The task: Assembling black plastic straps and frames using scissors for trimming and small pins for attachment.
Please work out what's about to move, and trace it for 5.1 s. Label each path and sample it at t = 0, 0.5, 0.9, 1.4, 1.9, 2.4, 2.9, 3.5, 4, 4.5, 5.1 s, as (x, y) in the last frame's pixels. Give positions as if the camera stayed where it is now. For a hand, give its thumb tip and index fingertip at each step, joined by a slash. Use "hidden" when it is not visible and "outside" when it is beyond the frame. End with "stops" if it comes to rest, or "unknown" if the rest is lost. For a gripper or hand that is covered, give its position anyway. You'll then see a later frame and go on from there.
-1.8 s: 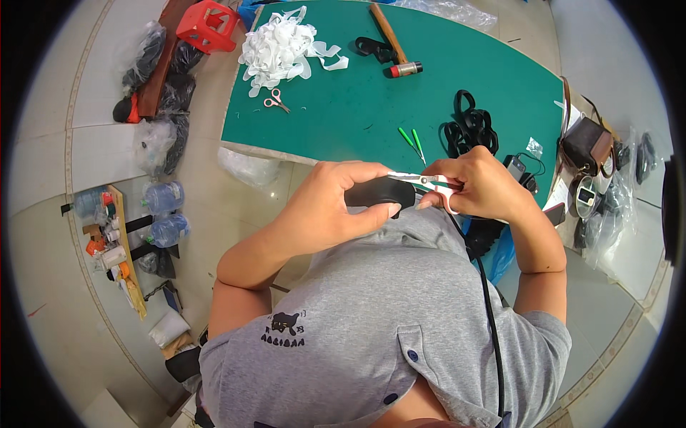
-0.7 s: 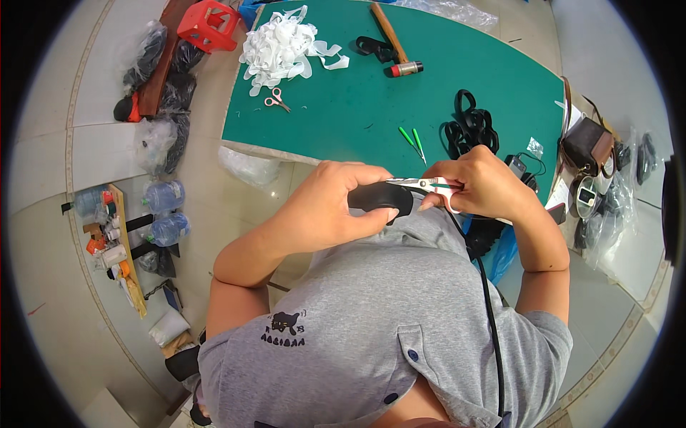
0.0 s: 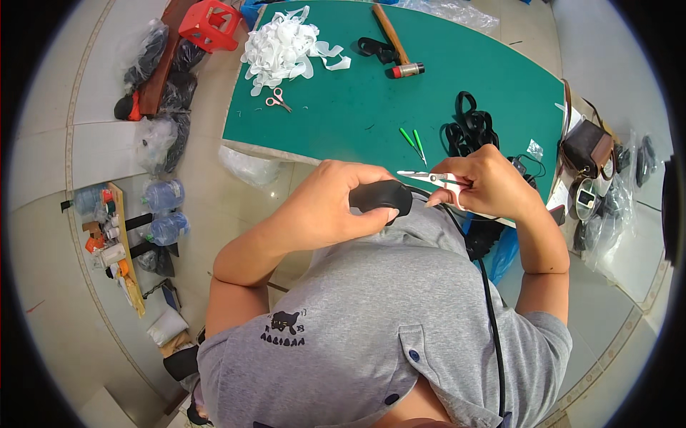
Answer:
pink-handled curved scissors: (437, 180) (408, 172) (413, 136) (418, 156) (429, 150) (462, 119) (365, 116) (272, 159) (253, 168) (294, 159) (341, 130)
black rubber goggle frame: (382, 197) (379, 193) (370, 177) (358, 206) (357, 177) (442, 132) (355, 141) (290, 188) (270, 236) (308, 223) (322, 229)
left hand: (390, 214)/(391, 201) (390, 201)/(396, 184) (382, 193)/(385, 179) (382, 157)/(381, 156) (342, 124)/(358, 143) (216, 234)/(216, 240) (287, 225)/(289, 232) (251, 222)/(243, 203) (243, 247)/(265, 233) (267, 220)/(306, 212) (290, 192)/(314, 190)
right hand: (438, 200)/(438, 178) (397, 179)/(404, 171) (428, 153)/(422, 141) (436, 166)/(429, 151) (391, 175)/(394, 150) (436, 134)/(437, 116) (352, 125)/(361, 130) (268, 180)/(270, 173) (248, 195)/(260, 195) (288, 187)/(300, 188) (312, 157)/(314, 140)

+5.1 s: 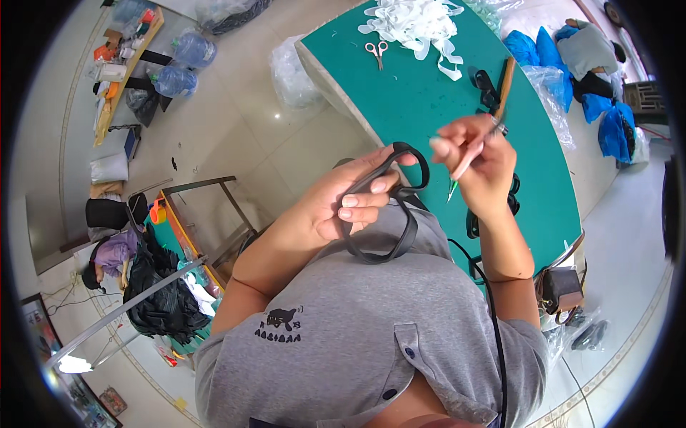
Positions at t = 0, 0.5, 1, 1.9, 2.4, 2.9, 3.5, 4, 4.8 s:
pink-handled curved scissors: (478, 146) (430, 210) (414, 204) (488, 155) (466, 134) (454, 169) (456, 166) (458, 167) (449, 167)
black rubber goggle frame: (386, 201) (398, 199) (401, 198) (390, 175) (408, 178) (389, 213) (398, 224) stops
left hand: (382, 146)/(408, 164) (402, 145)/(414, 170) (406, 145)/(410, 164) (381, 123)/(409, 136) (387, 143)/(414, 158) (390, 158)/(418, 177) (407, 176)/(421, 191) (408, 178)/(422, 193) (406, 178)/(417, 192)
right hand: (436, 140)/(448, 130) (426, 187)/(429, 178) (423, 184)/(422, 174) (446, 144)/(458, 140) (440, 152)/(443, 150) (466, 159)/(467, 143) (467, 148)/(462, 137) (462, 149)/(466, 137) (459, 150)/(456, 140)

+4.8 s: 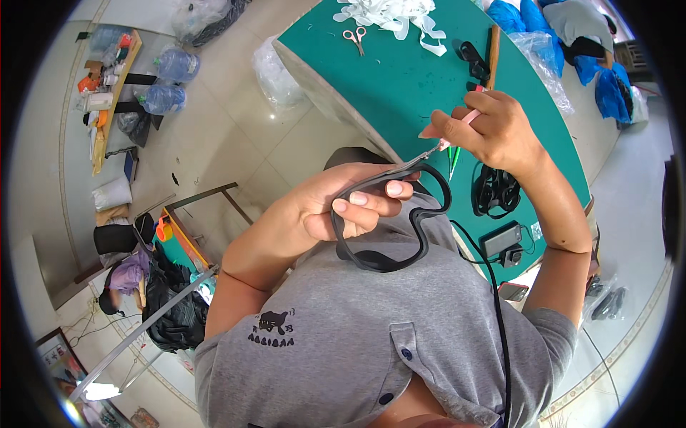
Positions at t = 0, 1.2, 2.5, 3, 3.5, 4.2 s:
pink-handled curved scissors: (439, 147) (440, 137) (467, 94) (459, 127) (423, 146) (426, 146)
black rubber goggle frame: (389, 216) (396, 215) (413, 118) (373, 127) (371, 129) (377, 133)
left hand: (395, 164)/(407, 177) (404, 155)/(415, 168) (389, 142)/(404, 120) (362, 134)/(389, 126) (343, 127)/(379, 123) (351, 127)/(386, 126)
right hand: (449, 127)/(443, 117) (428, 127)/(437, 111) (449, 91)/(434, 105) (436, 138)/(450, 133) (412, 166)/(418, 159) (433, 155)/(418, 148)

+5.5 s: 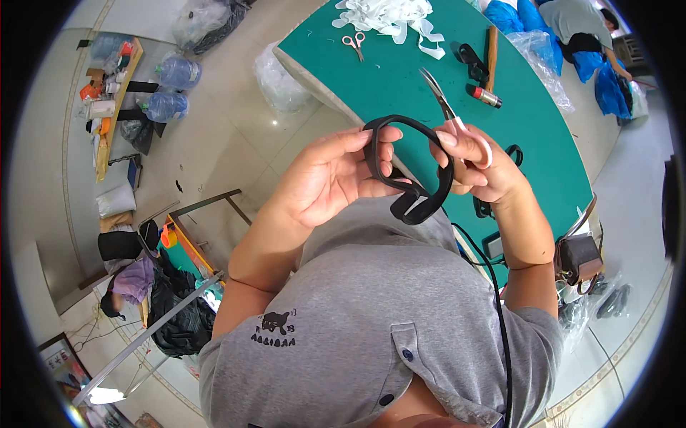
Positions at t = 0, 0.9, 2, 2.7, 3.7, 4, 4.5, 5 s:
pink-handled curved scissors: (454, 120) (452, 130) (453, 152) (449, 156) (448, 153) (446, 152) stops
black rubber goggle frame: (408, 169) (389, 201) (374, 207) (377, 209) (374, 207) stops
left hand: (359, 129)/(394, 135) (403, 154)/(423, 178) (392, 163)/(417, 169) (396, 164)/(422, 173) (393, 158)/(423, 169) (390, 152)/(420, 169) stops
right hand: (441, 126)/(450, 161) (444, 151)/(452, 173) (454, 141)/(463, 130) (449, 143)/(460, 135) (447, 139)/(459, 131) (445, 139)/(458, 131) (443, 142)/(455, 134) (440, 147)/(450, 137)

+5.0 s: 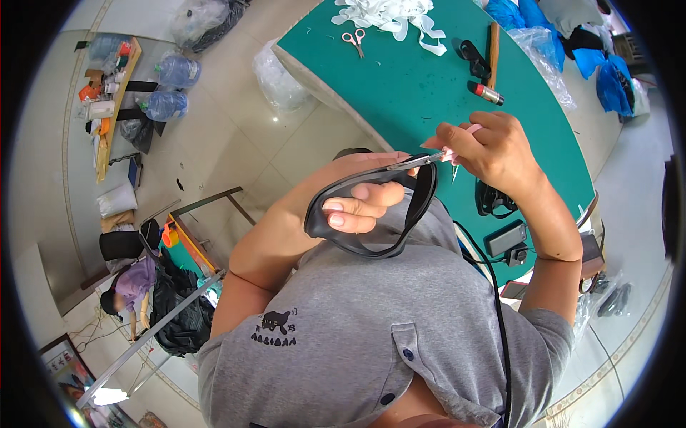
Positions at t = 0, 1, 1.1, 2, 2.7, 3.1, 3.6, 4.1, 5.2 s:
pink-handled curved scissors: (443, 155) (436, 153) (436, 153) (506, 132) (483, 116) (525, 145) (535, 157) (524, 159) (496, 159)
black rubber goggle frame: (371, 210) (372, 204) (372, 204) (208, 109) (412, 112) (441, 138) (462, 149) (479, 194) (460, 180)
left hand: (389, 157)/(418, 167) (385, 151)/(413, 167) (387, 151)/(416, 166) (236, 110)/(241, 102) (359, 78)/(372, 84) (368, 83)/(383, 95) (402, 104)/(408, 104) (466, 155)/(477, 149) (429, 107)/(421, 102)
right hand: (441, 147)/(451, 137) (438, 140)/(446, 130) (437, 139)/(445, 130) (484, 131)/(478, 132) (481, 108)/(444, 105) (519, 134)/(501, 127) (521, 150)/(505, 150) (498, 144)/(486, 147) (492, 149)/(465, 141)

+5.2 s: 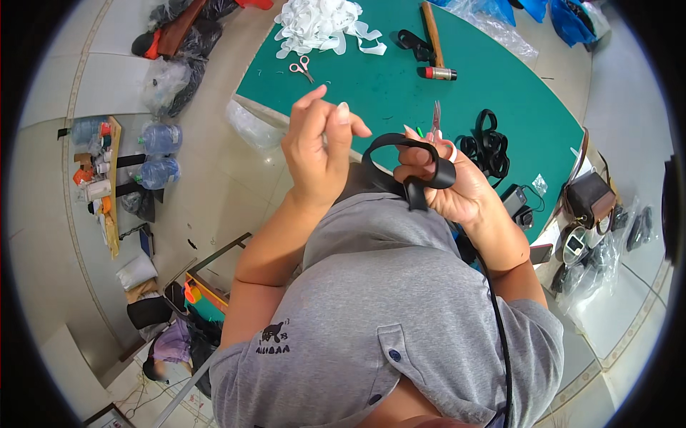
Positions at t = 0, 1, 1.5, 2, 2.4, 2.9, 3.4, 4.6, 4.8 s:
pink-handled curved scissors: (437, 135) (428, 136) (422, 137) (431, 128) (433, 123) (452, 128) (487, 139) (432, 62) (410, 24)
black rubber goggle frame: (408, 168) (408, 169) (402, 168) (407, 163) (400, 173) (408, 136) (470, 162) stops
left hand: (346, 114)/(339, 112) (363, 141)/(373, 126) (372, 133)/(375, 119) (275, 108)/(293, 113) (315, 142)/(305, 110) (322, 161)/(319, 146) (323, 152)/(330, 149) (264, 224)/(257, 224) (275, 206)/(271, 201)
right hand: (429, 127)/(401, 129) (409, 130)/(389, 132) (410, 132)/(387, 126) (430, 121)/(400, 134) (400, 130)/(399, 148) (428, 121)/(431, 127) (486, 150)/(494, 148) (439, 59)/(434, 55) (400, 34)/(405, 31)

